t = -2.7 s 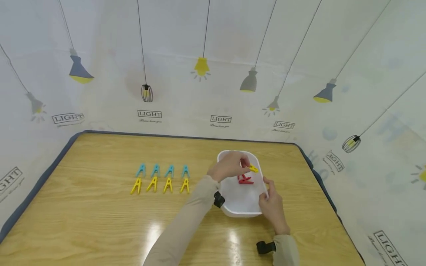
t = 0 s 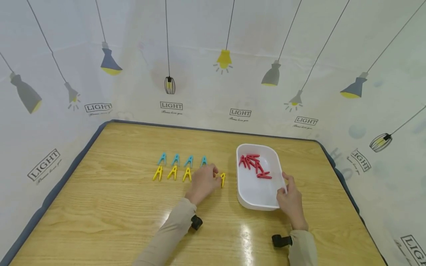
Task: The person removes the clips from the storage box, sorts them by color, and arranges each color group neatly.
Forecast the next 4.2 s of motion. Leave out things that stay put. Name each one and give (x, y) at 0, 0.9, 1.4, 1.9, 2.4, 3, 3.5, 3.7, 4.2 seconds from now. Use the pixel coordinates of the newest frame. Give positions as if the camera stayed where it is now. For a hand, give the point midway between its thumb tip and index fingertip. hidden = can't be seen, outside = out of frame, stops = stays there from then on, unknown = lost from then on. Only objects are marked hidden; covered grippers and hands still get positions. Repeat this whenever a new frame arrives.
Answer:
red clip: (259, 167) (259, 167) (259, 167) (259, 167) (259, 166) (260, 164) (263, 166) (266, 160) (271, 145)
left hand: (220, 175) (218, 178) (212, 157) (258, 152) (256, 163) (256, 166) (257, 164) (258, 160) (262, 147)

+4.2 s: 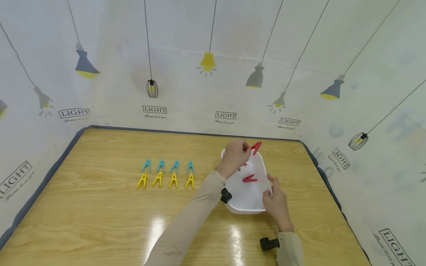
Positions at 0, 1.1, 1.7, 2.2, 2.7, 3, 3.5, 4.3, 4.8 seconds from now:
red clip: (256, 148) (203, 151) (163, 168) (137, 188) (135, 199) stops
left hand: (247, 150) (197, 153) (159, 170) (135, 191) (133, 202) (135, 203) (157, 185) (252, 160) (252, 170)

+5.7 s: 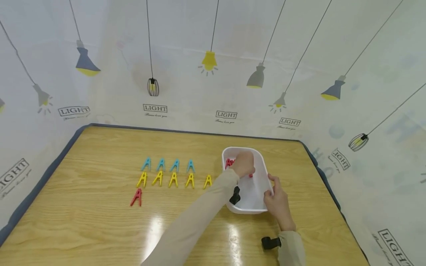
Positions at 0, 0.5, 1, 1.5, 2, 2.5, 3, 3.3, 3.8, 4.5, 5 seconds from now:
red clip: (251, 174) (245, 166) (239, 156) (209, 161) (178, 171) (165, 184) (160, 194) (159, 197) (161, 198) (156, 194) (159, 197)
left hand: (250, 166) (250, 163) (235, 151) (206, 156) (176, 167) (163, 180) (159, 189) (157, 192) stops

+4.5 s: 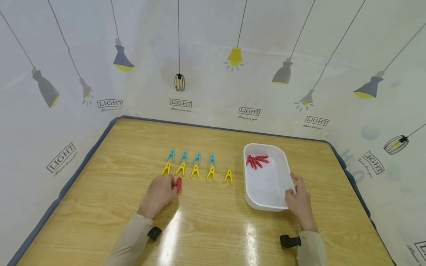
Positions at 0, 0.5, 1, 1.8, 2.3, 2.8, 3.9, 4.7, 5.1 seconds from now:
left hand: (178, 185) (180, 184) (177, 187) (183, 182) (180, 183) (177, 183) (260, 159) (261, 158) unknown

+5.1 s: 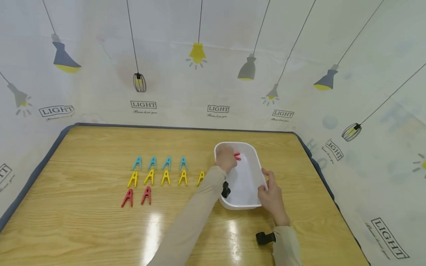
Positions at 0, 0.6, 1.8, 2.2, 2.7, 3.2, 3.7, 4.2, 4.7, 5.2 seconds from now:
red clip: hidden hidden (223, 143) (216, 141) (202, 141) (184, 146) (174, 153) (166, 167) (164, 181) (165, 189)

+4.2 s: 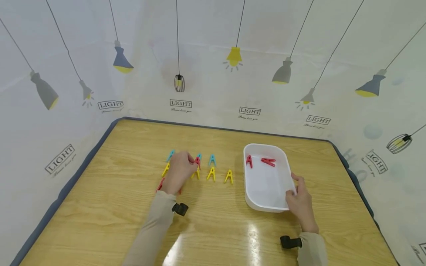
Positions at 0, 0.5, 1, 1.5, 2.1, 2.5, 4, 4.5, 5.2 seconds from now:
red clip: (197, 163) (194, 175) (194, 183) stops
red clip: (249, 161) (249, 161) (249, 161) (249, 161) (249, 161) (249, 161) hidden hidden (266, 155)
left hand: (196, 163) (191, 175) (192, 183) (193, 186) (193, 177) (227, 159) (257, 155) (258, 156) (261, 154)

